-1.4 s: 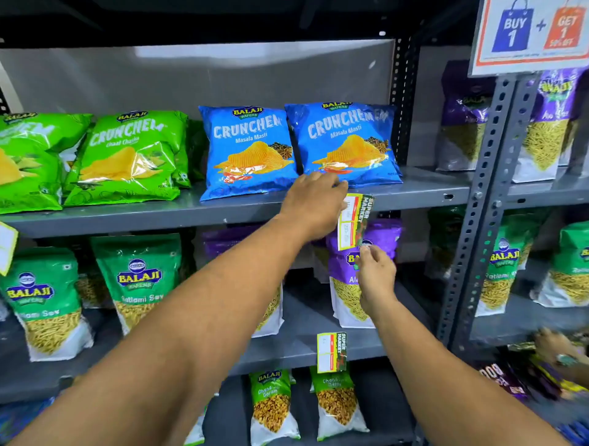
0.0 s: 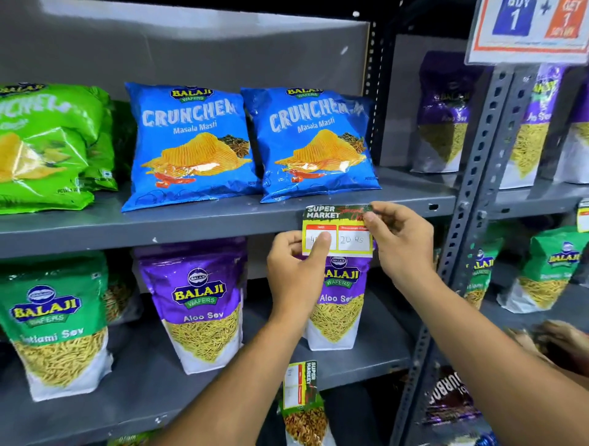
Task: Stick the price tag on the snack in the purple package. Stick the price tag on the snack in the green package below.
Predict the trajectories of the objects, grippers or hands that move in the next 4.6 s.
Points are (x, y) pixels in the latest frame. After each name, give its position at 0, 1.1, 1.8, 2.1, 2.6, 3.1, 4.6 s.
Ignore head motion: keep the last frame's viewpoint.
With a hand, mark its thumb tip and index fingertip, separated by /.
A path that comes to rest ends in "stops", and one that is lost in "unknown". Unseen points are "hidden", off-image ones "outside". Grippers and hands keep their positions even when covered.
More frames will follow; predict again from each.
yellow supermarket price tag: (299, 384) (299, 384) (312, 381) (306, 397) (318, 411) (323, 405) (313, 399)
left hand: (326, 233)/(313, 236) (309, 216)/(305, 240) (312, 366)/(309, 349) (303, 373)/(299, 373) (300, 404)/(297, 406) (303, 401)/(301, 404) outside
right hand: (368, 214)/(371, 207) (361, 205)/(374, 210) (306, 418)/(305, 412) (316, 401)/(314, 421) (334, 400)/(338, 395) (338, 392)/(342, 394) outside

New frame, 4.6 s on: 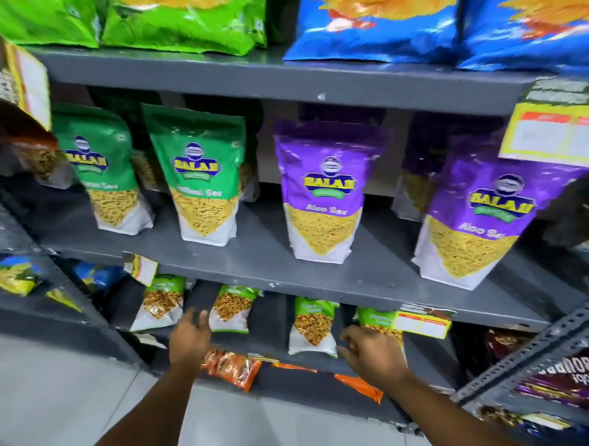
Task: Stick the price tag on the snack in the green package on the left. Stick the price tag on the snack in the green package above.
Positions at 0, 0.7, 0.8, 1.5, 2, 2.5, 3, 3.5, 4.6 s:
yellow supermarket price tag: (141, 268) (123, 265) (121, 265) (116, 275) (113, 269) (104, 265) (53, 256) stops
yellow supermarket price tag: (23, 83) (23, 83) (23, 83) (23, 83) (23, 83) (23, 83) (23, 83) (26, 82) (18, 104)
left hand: (205, 312)/(198, 313) (128, 273)/(126, 272) (130, 271)/(129, 271) (113, 269)/(116, 270) (112, 264)/(112, 267) (110, 256)/(88, 256) (77, 209)/(74, 197) (27, 100)/(36, 92) (0, 82)/outside
right hand: (338, 348)/(344, 342) (139, 264)/(142, 243) (135, 262)/(138, 247) (147, 274)/(150, 278) (146, 268)/(149, 276) (143, 262)/(164, 264) (98, 230)/(107, 228) outside (31, 79)/(27, 69)

